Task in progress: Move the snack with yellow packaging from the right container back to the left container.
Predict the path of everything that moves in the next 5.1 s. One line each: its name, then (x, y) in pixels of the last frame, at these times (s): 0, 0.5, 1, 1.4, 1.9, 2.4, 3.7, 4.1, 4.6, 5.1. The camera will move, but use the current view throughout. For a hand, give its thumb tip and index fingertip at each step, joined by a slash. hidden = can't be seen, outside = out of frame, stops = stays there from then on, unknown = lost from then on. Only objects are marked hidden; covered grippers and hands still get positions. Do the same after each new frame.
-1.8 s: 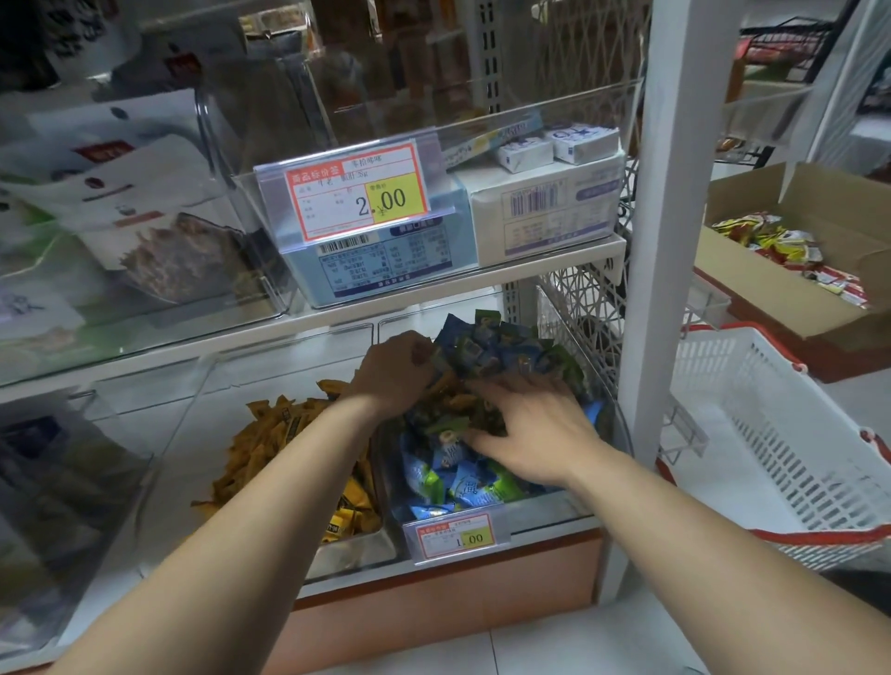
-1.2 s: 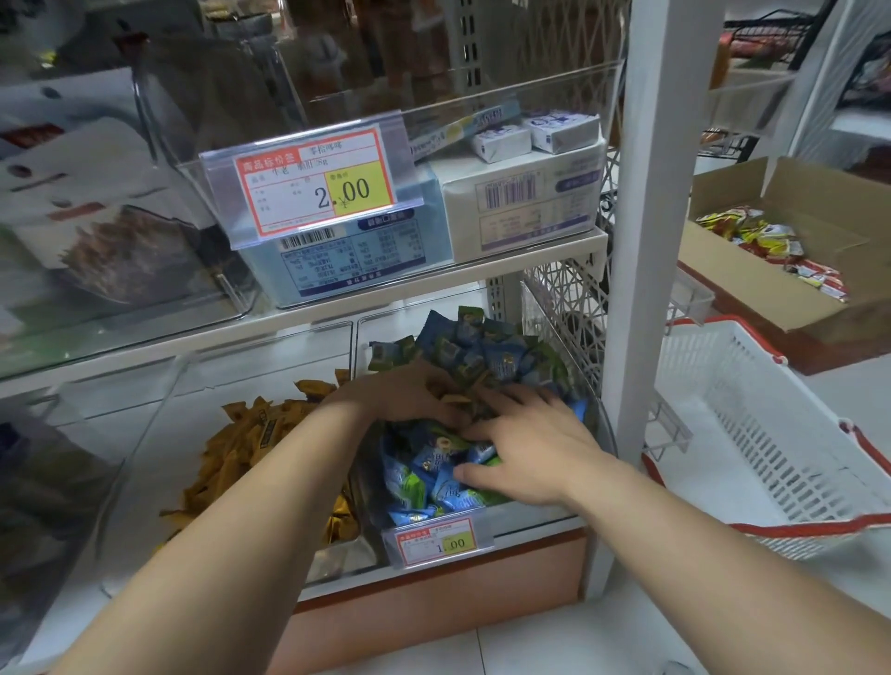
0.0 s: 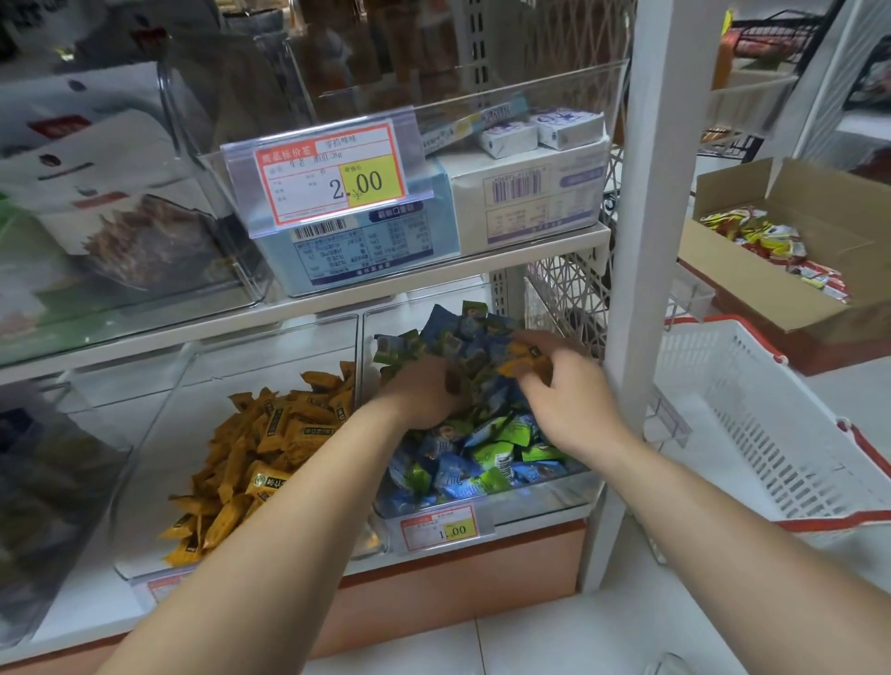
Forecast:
bunch of yellow snack packets: (523, 362) (518, 366) (516, 368) (509, 356) (482, 368) (527, 377) (282, 403) (277, 401) hidden hidden
left hand: (470, 394)/(471, 393) (482, 373)/(487, 387) (491, 381)/(504, 368) (467, 389)/(472, 369) (471, 353)/(466, 349) (484, 363)/(483, 363) (305, 389)/(322, 393) (302, 408)/(284, 375) (378, 420)/(377, 397) (359, 386)/(362, 380)
right hand: (519, 362)/(509, 330) (515, 363)/(508, 338) (513, 369)/(507, 342) (509, 356)/(499, 332) (482, 342)/(476, 327) (523, 376)/(514, 366) (300, 419)/(301, 428) (372, 374)/(362, 361) (420, 420)/(410, 422) (425, 322)/(420, 331)

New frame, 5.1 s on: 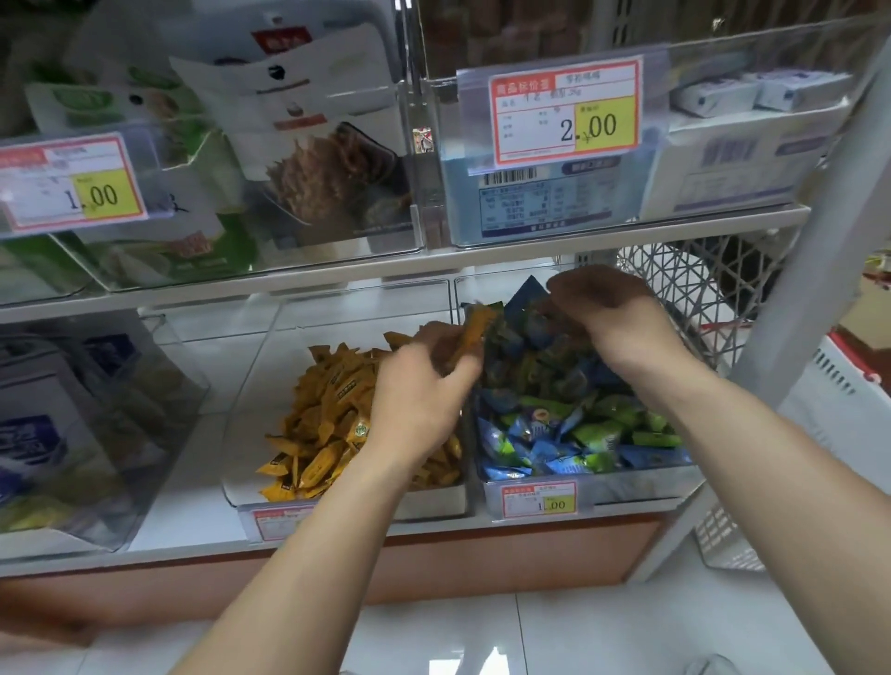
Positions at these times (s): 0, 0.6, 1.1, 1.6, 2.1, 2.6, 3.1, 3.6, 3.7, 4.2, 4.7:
yellow snack packet: (473, 331) (440, 344) (427, 348) (453, 328) (402, 361) hidden hidden hidden hidden hidden hidden
yellow snack packet: hidden hidden (530, 357) (487, 349) (415, 350) hidden hidden hidden hidden hidden hidden
yellow snack packet: hidden hidden hidden hidden hidden (488, 333) (407, 364) hidden hidden hidden hidden
yellow snack packet: hidden hidden hidden hidden hidden hidden hidden hidden hidden (481, 360) (404, 365)
left hand: (478, 349)/(480, 343) (438, 361)/(430, 345) (428, 363)/(421, 349) (452, 341)/(451, 335) (399, 373)/(392, 351) (424, 352)/(414, 332) (415, 354)/(398, 347) (486, 431)/(463, 379) (486, 429)/(462, 380) (485, 414)/(452, 361) (420, 368)/(398, 364)
right hand: (551, 291)/(547, 300) (509, 384)/(523, 364) (519, 352)/(523, 362) (505, 314)/(501, 318) (475, 351)/(466, 341) (483, 317)/(497, 320) (484, 336)/(477, 343) (469, 394)/(464, 383) (476, 395)/(467, 384) (488, 328)/(486, 331) (484, 398)/(474, 368)

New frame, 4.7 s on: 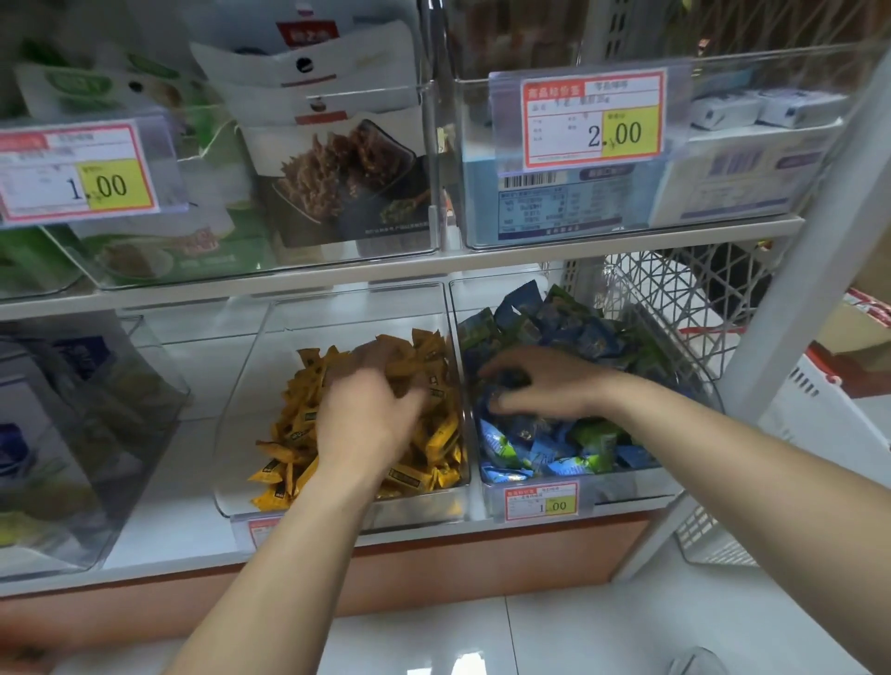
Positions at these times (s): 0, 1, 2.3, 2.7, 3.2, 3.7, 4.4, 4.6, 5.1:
bunch of yellow snack packets: hidden hidden hidden hidden (488, 376) (515, 348) (531, 337) (519, 328) (495, 333)
blue and green snack packet: hidden hidden hidden hidden hidden (551, 356) (570, 366) (555, 382) hidden
left hand: (422, 371)/(398, 367) (497, 428)/(468, 370) (491, 431)/(465, 373) (489, 431)/(462, 371) (492, 431)/(460, 368) (543, 376)/(489, 311) (538, 350)/(543, 297) (527, 344)/(536, 308) (499, 332)/(488, 301)
right hand: (485, 400)/(473, 371) (475, 380)/(470, 358) (493, 425)/(489, 368) (487, 436)/(473, 376) (491, 411)/(480, 399) (514, 335)/(511, 324) (549, 308)/(530, 320) (543, 303)/(519, 312) (521, 329)/(512, 310)

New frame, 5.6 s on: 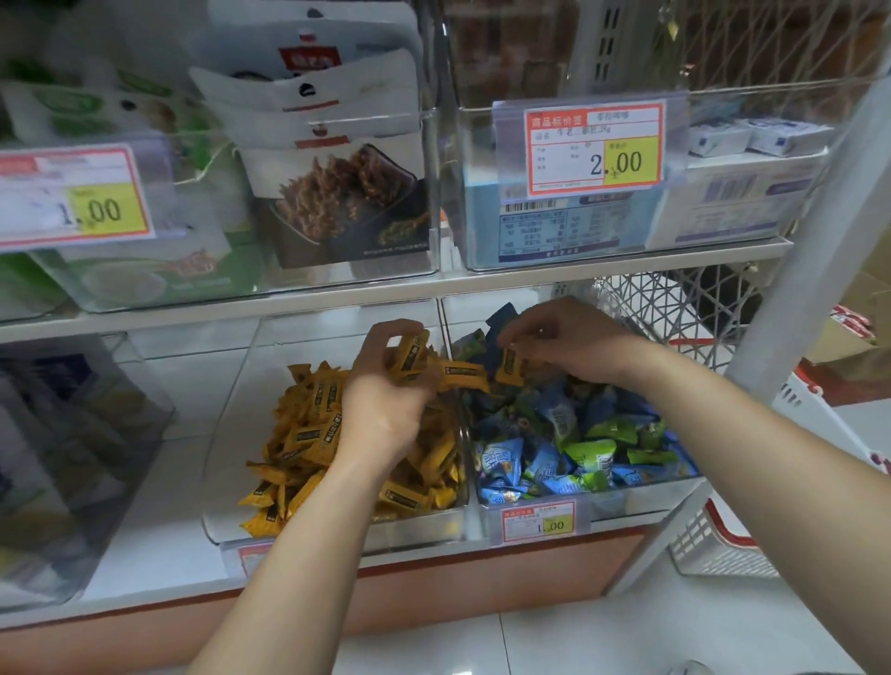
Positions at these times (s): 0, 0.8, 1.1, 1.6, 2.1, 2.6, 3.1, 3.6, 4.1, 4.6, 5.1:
bunch of yellow snack packets: (434, 366) (374, 383) hidden hidden hidden hidden hidden hidden hidden hidden hidden
yellow snack packet: (511, 365) (412, 364) hidden hidden hidden hidden hidden hidden hidden hidden hidden
bunch of yellow snack packets: hidden hidden hidden hidden hidden hidden hidden hidden (520, 424) (564, 394) (575, 364)
left hand: (438, 366)/(422, 328) (372, 384)/(364, 366) (489, 433)/(461, 383) (493, 434)/(461, 375) (490, 435)/(456, 372) (485, 377)/(461, 348) (486, 427)/(449, 374) (485, 429)/(452, 386) (488, 430)/(457, 390) (534, 429)/(510, 371) (552, 410)/(533, 366)
right hand: (508, 341)/(496, 342) (408, 355)/(400, 337) (492, 384)/(482, 372) (512, 356)/(510, 363) (507, 379)/(503, 361) (474, 343)/(475, 330) (466, 407)/(482, 402) (465, 421)/(465, 410) (473, 406)/(462, 382) (572, 425)/(526, 381) (577, 382)/(557, 352)

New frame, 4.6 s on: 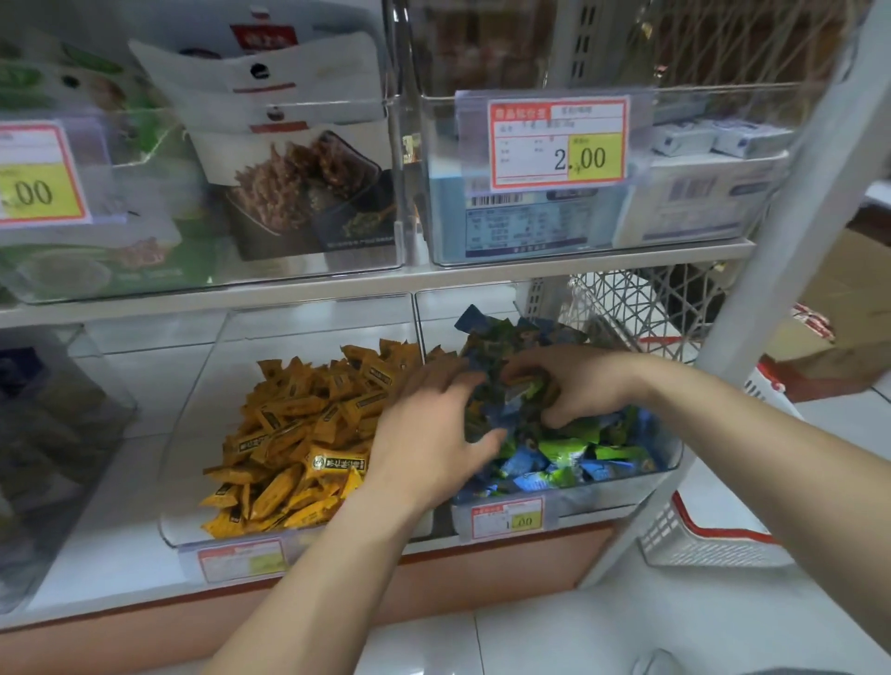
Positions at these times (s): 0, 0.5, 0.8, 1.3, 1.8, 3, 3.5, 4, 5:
bunch of yellow snack packets: (536, 391) (546, 361) (477, 355) (404, 367) (391, 384) hidden hidden hidden hidden
left hand: (505, 426)/(483, 368) (523, 407)/(505, 363) (496, 370)/(477, 325) (436, 381)/(427, 343) (419, 399)/(406, 356) (448, 404)/(414, 369) (443, 404)/(419, 374) (434, 364)/(427, 350) (457, 414)/(427, 364)
right hand: (543, 422)/(500, 379) (548, 380)/(529, 349) (494, 373)/(469, 348) (416, 365)/(400, 339) (473, 409)/(483, 413) (439, 353)/(428, 337) (445, 358)/(441, 359) (453, 333)/(448, 339) (448, 330)/(476, 340)

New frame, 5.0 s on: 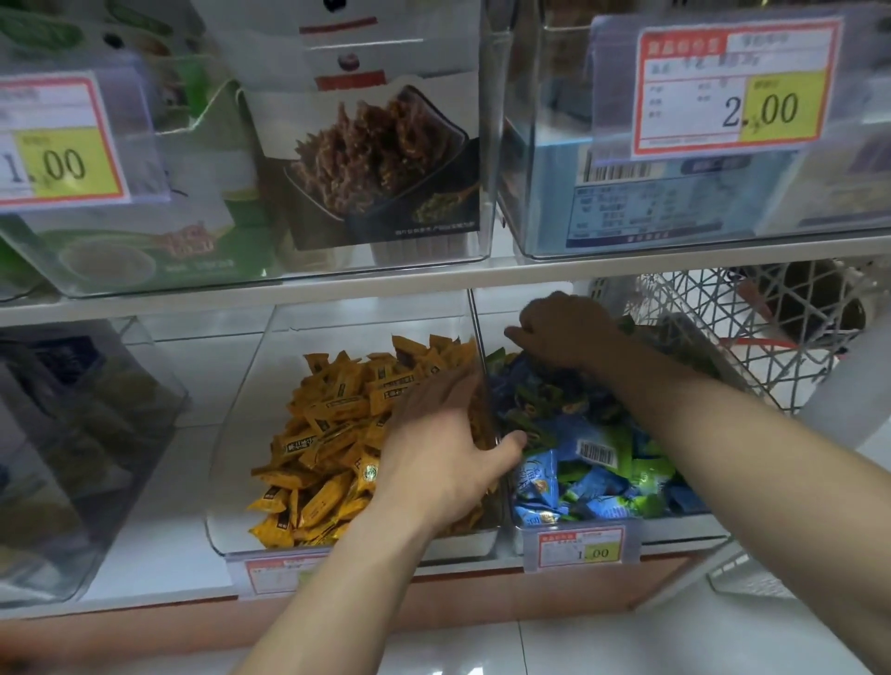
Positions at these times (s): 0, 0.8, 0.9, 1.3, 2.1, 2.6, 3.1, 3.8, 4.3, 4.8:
bunch of yellow snack packets: hidden hidden hidden (561, 363) (585, 372) (564, 335) (564, 345) (564, 356) (585, 413) (522, 437)
left hand: (526, 427)/(488, 367) (525, 428)/(492, 370) (524, 428)/(493, 371) (526, 430)/(486, 371) (530, 430)/(490, 381) (581, 374)/(540, 340) (571, 477)/(557, 402) (577, 474)/(555, 424) (577, 399)/(554, 383) (537, 425)/(494, 386)
right hand: (505, 327)/(536, 338) (502, 380)/(494, 372) (507, 379)/(496, 367) (544, 384)/(527, 380) (572, 388)/(554, 380) (565, 338)/(548, 323) (545, 367)/(528, 374) (555, 363)/(565, 353) (607, 403)/(606, 382) (610, 437)/(601, 420)

